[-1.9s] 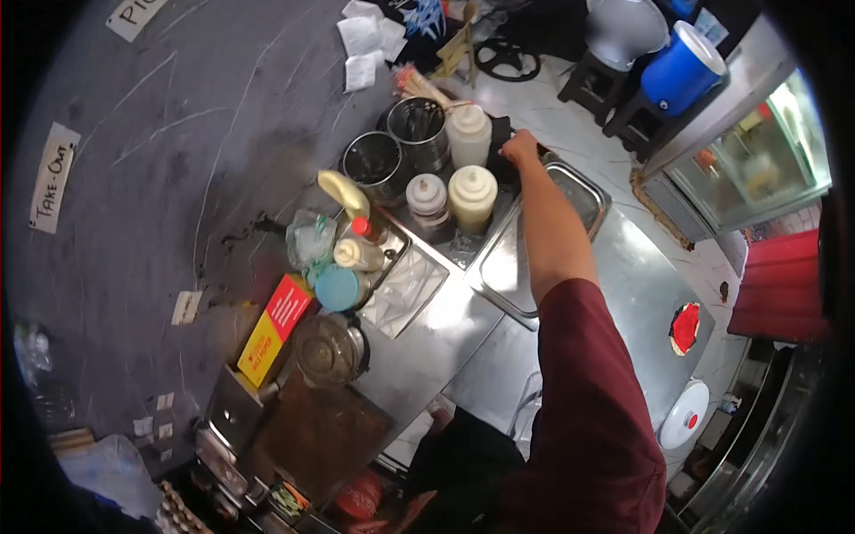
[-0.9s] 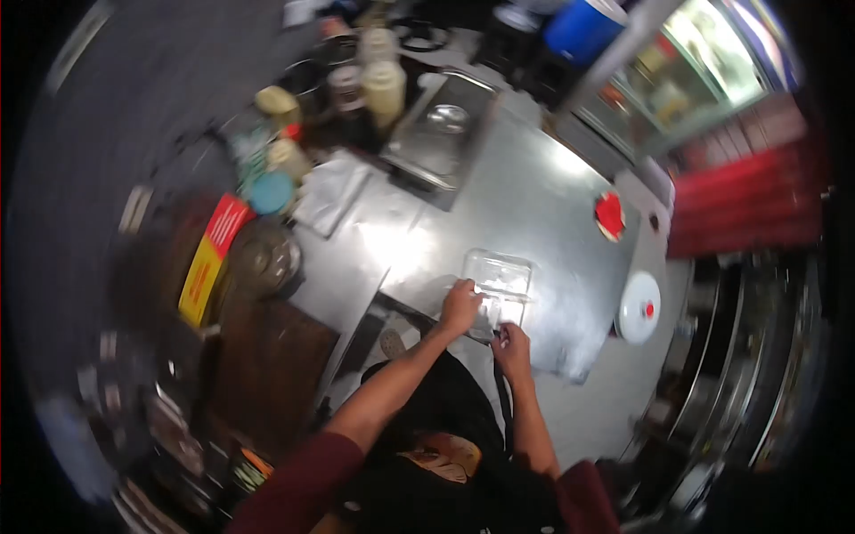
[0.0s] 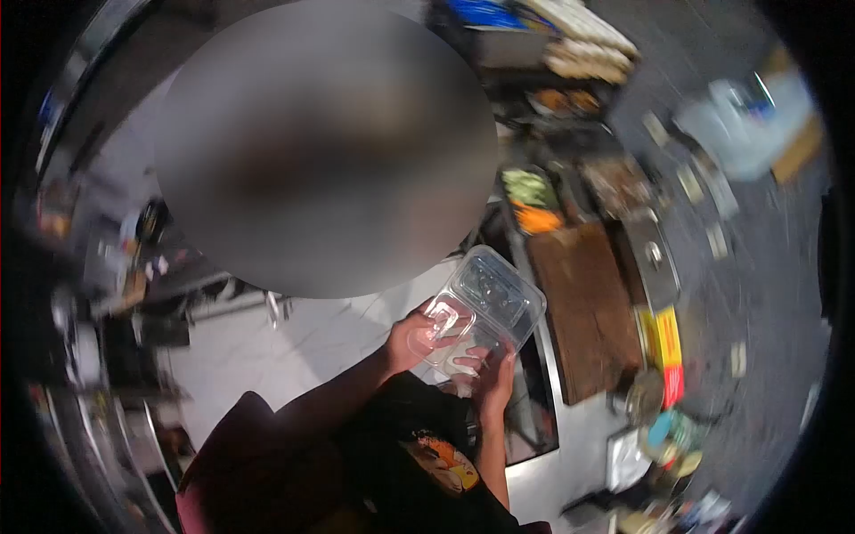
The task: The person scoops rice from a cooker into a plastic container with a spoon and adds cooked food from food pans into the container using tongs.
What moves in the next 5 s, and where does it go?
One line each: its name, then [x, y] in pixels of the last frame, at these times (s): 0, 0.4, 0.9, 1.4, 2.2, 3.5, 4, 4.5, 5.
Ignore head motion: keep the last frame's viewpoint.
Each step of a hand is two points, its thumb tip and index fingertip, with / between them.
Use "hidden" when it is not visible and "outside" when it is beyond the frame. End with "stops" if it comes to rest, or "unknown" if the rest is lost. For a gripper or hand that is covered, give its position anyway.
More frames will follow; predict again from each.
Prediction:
clear plastic compartment container: [478, 318] [242, 338] [153, 418] [250, 527] [368, 502] [311, 519] [317, 517] [315, 518] [318, 510]
left hand: [432, 319]/[457, 302] [200, 351]/[226, 342] [143, 445]/[147, 421] [223, 527]/outside [342, 508]/[368, 510] [284, 521]/[305, 514] [287, 519]/[312, 512] [289, 525]/[309, 516] [296, 523]/[305, 513]
right hand: [516, 353]/[500, 338] [234, 329]/[241, 322] [131, 414]/[136, 412] [196, 486]/[200, 486] outside outside outside outside [323, 532]/[324, 530]

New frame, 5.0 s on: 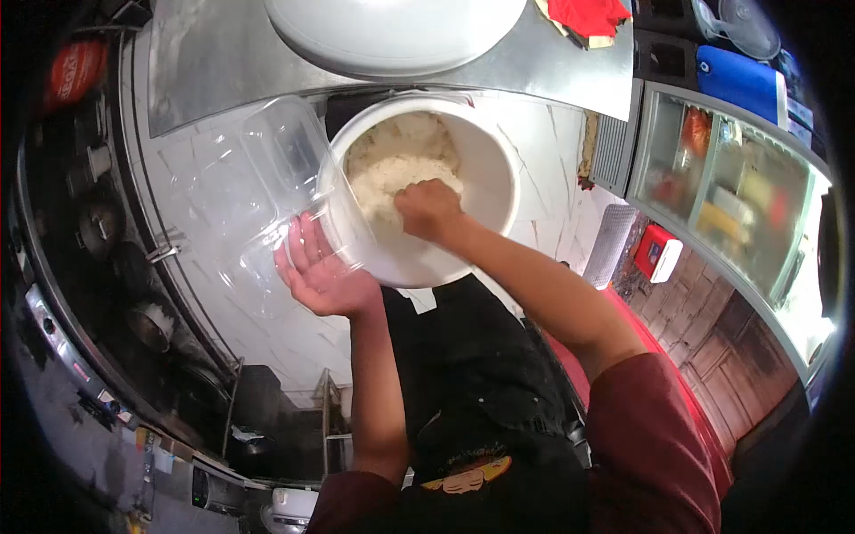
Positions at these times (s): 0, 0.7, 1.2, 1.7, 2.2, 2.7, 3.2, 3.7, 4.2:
clear plastic compartment container: [278, 200] [271, 257] [372, 243] [374, 227] [360, 225] [313, 224] [321, 221] [312, 217] [305, 218]
wooden rice spoon: [399, 200] [464, 280] [361, 311] [360, 282] [377, 334] [441, 191] [441, 193] [411, 216] [411, 225]
left hand: [295, 271]/[281, 238] [245, 356]/[231, 257] [269, 319]/[305, 225] [274, 299]/[312, 215] [264, 297]/[297, 222] [247, 301]/[277, 231] [252, 298]/[284, 224] [254, 304]/[279, 222] [243, 310]/[260, 236]
right hand: [413, 217]/[413, 214] [505, 280]/[510, 275] [449, 355]/[393, 308] [455, 333]/[395, 270] [465, 372]/[410, 322] [460, 208]/[463, 206] [460, 208]/[466, 199] [435, 239]/[440, 239] [442, 233]/[434, 233]

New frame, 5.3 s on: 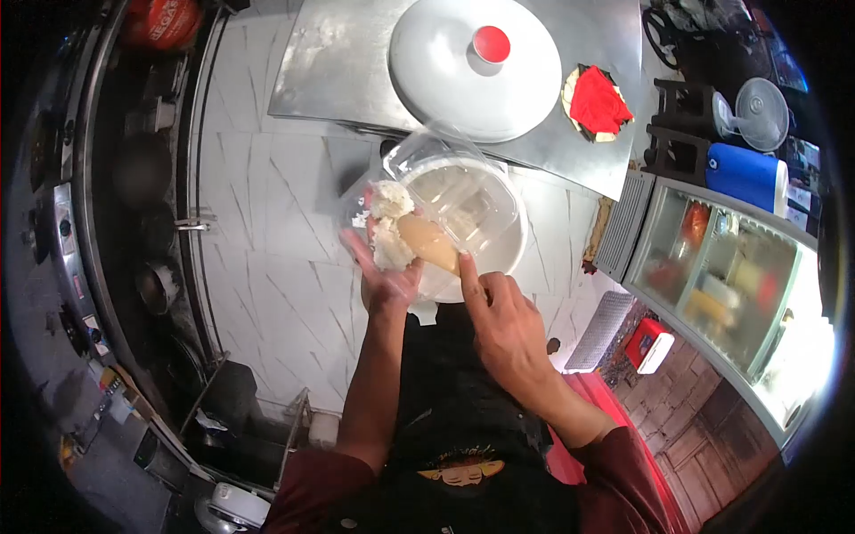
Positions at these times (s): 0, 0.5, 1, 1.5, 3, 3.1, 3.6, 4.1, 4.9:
clear plastic compartment container: [430, 211] [432, 221] [391, 228] [375, 233] [371, 208] [369, 208] [370, 209] [367, 209] [447, 236]
wooden rice spoon: [441, 250] [429, 244] [448, 282] [461, 247] [440, 231] [439, 227] [425, 227] [465, 254] [428, 265]
left hand: [341, 234]/[375, 200] [354, 231]/[388, 199] [313, 255]/[357, 221] [303, 266]/[343, 232] [305, 246]/[340, 213] [305, 246]/[342, 213] [304, 248]/[344, 211] [291, 254]/[330, 211] [350, 252]/[412, 212]
right hand: [478, 310]/[468, 253] [483, 313]/[462, 243] [499, 334]/[482, 282] [482, 250]/[483, 252] [454, 244]/[458, 248] [451, 241]/[457, 246] [432, 246]/[437, 243] [482, 255]/[489, 256] [481, 327]/[466, 271]

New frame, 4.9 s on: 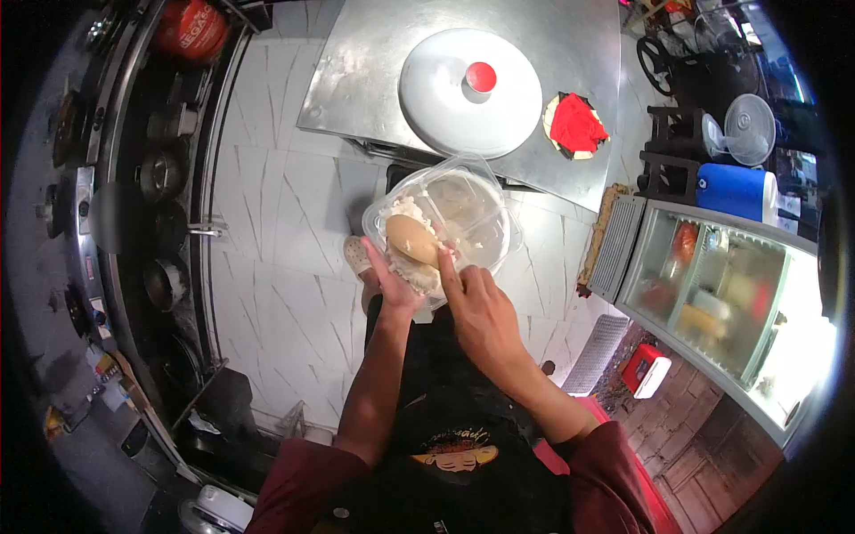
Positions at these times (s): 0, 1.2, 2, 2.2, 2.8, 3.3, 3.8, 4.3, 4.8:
clear plastic compartment container: [441, 232] [449, 239] [449, 241] [442, 244] [443, 244] [444, 236] [391, 229] [372, 219] [376, 217]
wooden rice spoon: [423, 246] [433, 265] [437, 254] [438, 253] [442, 282] [438, 264] [480, 275] [450, 224] [448, 220]
left hand: [360, 241]/[413, 213] [381, 244]/[429, 223] [379, 240]/[431, 221] [370, 239]/[418, 222] [371, 238]/[428, 220] [363, 242]/[418, 219] [312, 252]/[348, 218] [308, 249]/[339, 215] [311, 250]/[342, 212]
right hand: [466, 302]/[453, 249] [468, 323]/[455, 268] [474, 315]/[460, 256] [487, 309]/[470, 253] [486, 344]/[472, 285] [477, 330]/[466, 272] [519, 321]/[511, 280] [461, 237]/[463, 242] [459, 233]/[461, 236]

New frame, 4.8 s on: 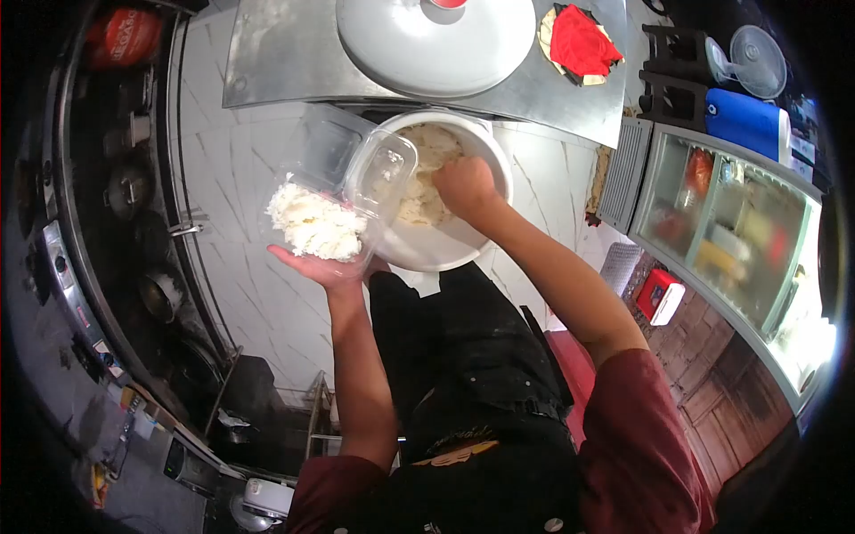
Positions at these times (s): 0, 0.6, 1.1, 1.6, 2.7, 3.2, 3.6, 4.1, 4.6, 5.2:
clear plastic compartment container: [341, 191] [335, 189] [335, 187] [325, 201] [398, 200] [405, 210] [400, 197] [380, 199] [360, 211] [283, 175]
wooden rice spoon: [433, 175] [430, 177] [423, 207] [436, 218] [433, 284] [405, 219] [413, 258] [410, 251] [414, 240] [461, 218]
left hand: [273, 249]/[299, 195] [278, 254]/[301, 199] [277, 257]/[299, 199] [264, 266]/[288, 210] [300, 242]/[367, 186] [298, 235]/[358, 186] [304, 218]/[356, 177] [287, 219]/[339, 177] [277, 236]/[326, 192] [204, 233]/[247, 172]
right hand: [450, 189]/[452, 191] [438, 179]/[445, 176] [444, 217]/[446, 212] [463, 216]/[462, 214] [499, 344]/[477, 292] [479, 247]/[451, 210] [483, 288]/[447, 249] [475, 289]/[444, 248] [450, 234]/[458, 235] [506, 264]/[490, 232]

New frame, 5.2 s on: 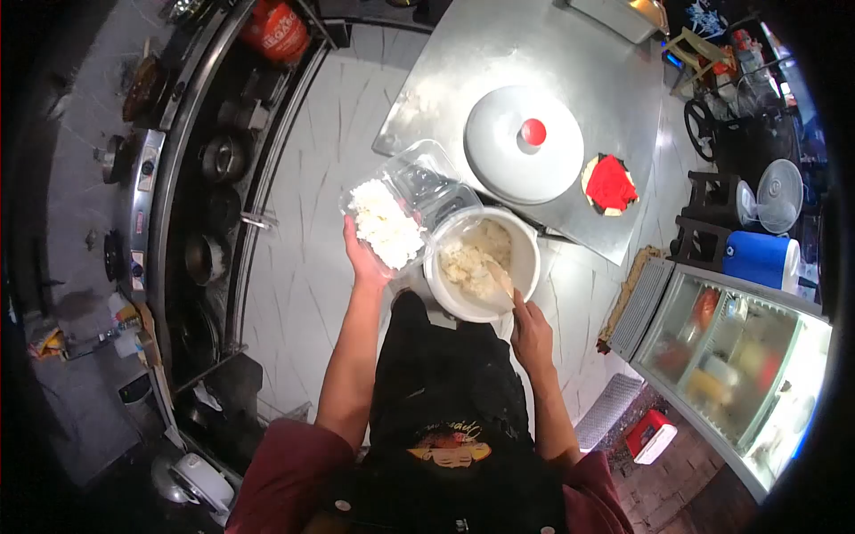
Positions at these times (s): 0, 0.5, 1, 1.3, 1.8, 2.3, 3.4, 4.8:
clear plastic compartment container: [412, 207] [416, 130] [425, 106] [426, 115] [425, 112] [428, 108] stops
wooden rice spoon: [501, 279] [425, 166] [405, 131] [404, 132] [408, 132] [418, 126] [413, 107] [418, 97]
left hand: [347, 214]/[389, 195] [366, 99]/[393, 110] [385, 89]/[396, 92] [393, 99]/[399, 101] [397, 97]/[400, 94] stops
right hand: [520, 319]/[517, 293] [446, 210]/[447, 170] [425, 167]/[420, 124] [425, 158]/[418, 125] [430, 156]/[423, 126] [430, 160]/[431, 123] [427, 141]/[425, 103] [431, 125]/[432, 94]

